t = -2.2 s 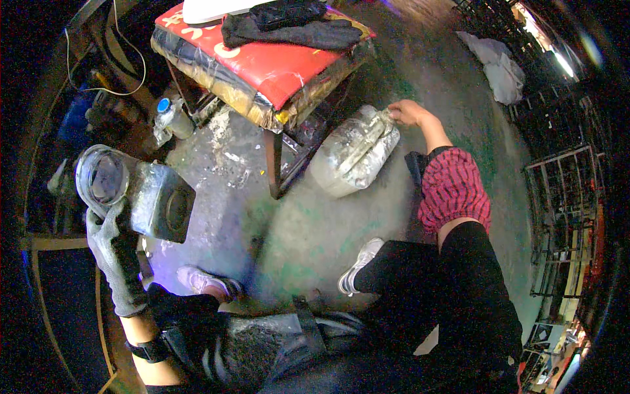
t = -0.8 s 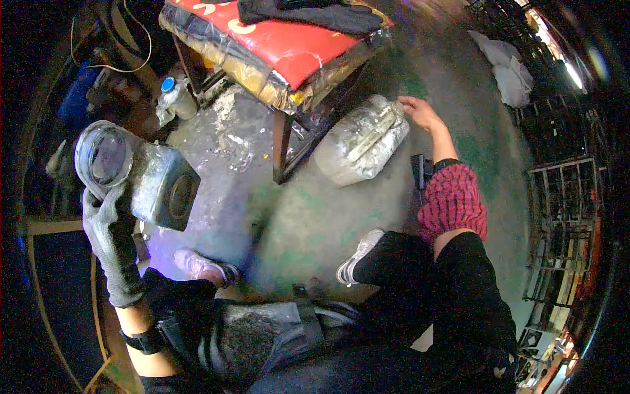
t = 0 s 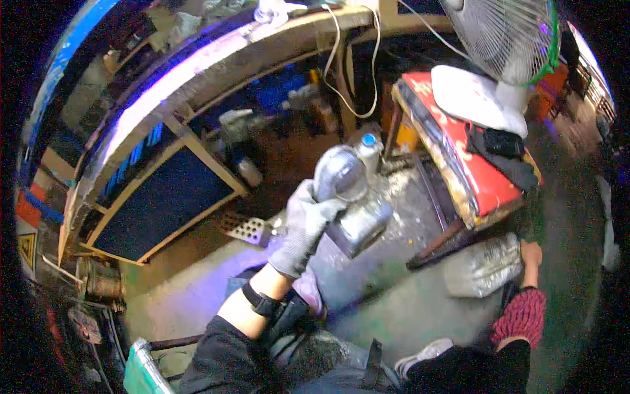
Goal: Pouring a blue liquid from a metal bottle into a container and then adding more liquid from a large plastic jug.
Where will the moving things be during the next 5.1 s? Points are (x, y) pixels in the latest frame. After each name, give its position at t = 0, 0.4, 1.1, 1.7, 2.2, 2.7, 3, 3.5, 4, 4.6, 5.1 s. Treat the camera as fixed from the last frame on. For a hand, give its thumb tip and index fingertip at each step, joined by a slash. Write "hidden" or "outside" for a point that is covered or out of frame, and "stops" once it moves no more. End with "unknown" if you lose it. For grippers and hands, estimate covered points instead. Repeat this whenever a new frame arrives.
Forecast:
clear square plastic container with round funnel top: (352, 202) (364, 185) (214, 141) (52, 123) (124, 29) outside outside outside outside (211, 8) (216, 20)
small white-handled paintbrush: hidden hidden (257, 52) (257, 52) (257, 52) (257, 52) (251, 46) (137, 105) (90, 327) (119, 389) (115, 376)
left hand: (342, 201)/(331, 192) (355, 185)/(343, 172) (169, 127)/(164, 115) unknown
right hand: (523, 239)/(531, 248) (523, 245)/(531, 253) (368, 169)/(376, 182) unknown

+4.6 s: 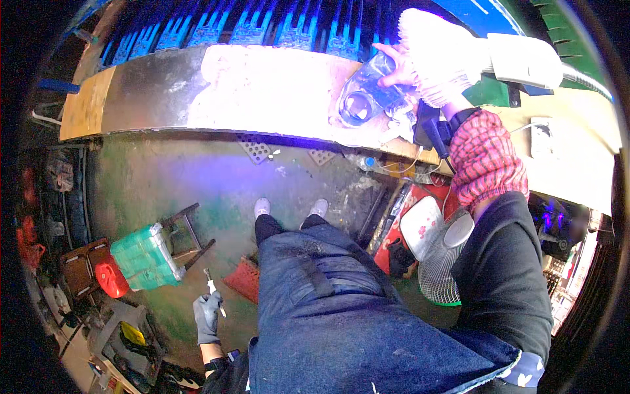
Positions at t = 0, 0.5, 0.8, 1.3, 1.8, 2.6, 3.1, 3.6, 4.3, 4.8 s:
small white-handled paintbrush: (214, 291) (212, 284) (209, 282) (196, 268) (195, 272) (199, 278) (202, 280) (201, 271) (323, 165) (401, 125)
left hand: (216, 294)/(218, 303) (216, 287)/(218, 297) (213, 285)/(214, 294) (199, 274)/(199, 284) (198, 277)/(199, 287) (202, 280)/(202, 290) (205, 282)/(205, 293) (203, 275)/(205, 284) (331, 204)/(339, 170) (258, 182)/(281, 189)
right hand: (409, 110)/(403, 72) (376, 90)/(366, 50) (379, 83)/(381, 52) (363, 139)/(364, 137) (367, 132)/(372, 131) (375, 92)/(414, 86) (392, 80)/(402, 64) (393, 85)/(403, 65) (328, 209)/(328, 183) (419, 125)/(426, 127)

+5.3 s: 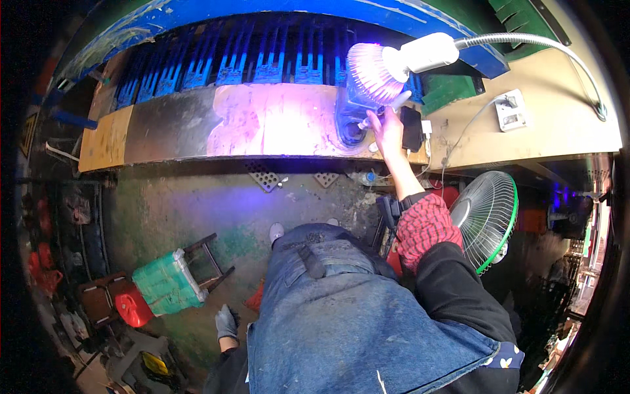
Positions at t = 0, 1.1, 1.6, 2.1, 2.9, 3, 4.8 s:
small white-handled paintbrush: (365, 124) hidden (369, 146) hidden hidden hidden hidden
left hand: (231, 306)/(231, 311) (233, 300)/(231, 296) (238, 344)/(242, 344) (390, 390)/(394, 387) (334, 383)/(339, 379) (331, 384)/(335, 381) (135, 319)/(139, 315)
right hand: (370, 113)/(380, 115) (368, 146)/(368, 145) (326, 217)/(328, 215) (285, 245)/(290, 239) (216, 333)/(217, 326) (213, 332)/(213, 325) (213, 326)/(222, 318)

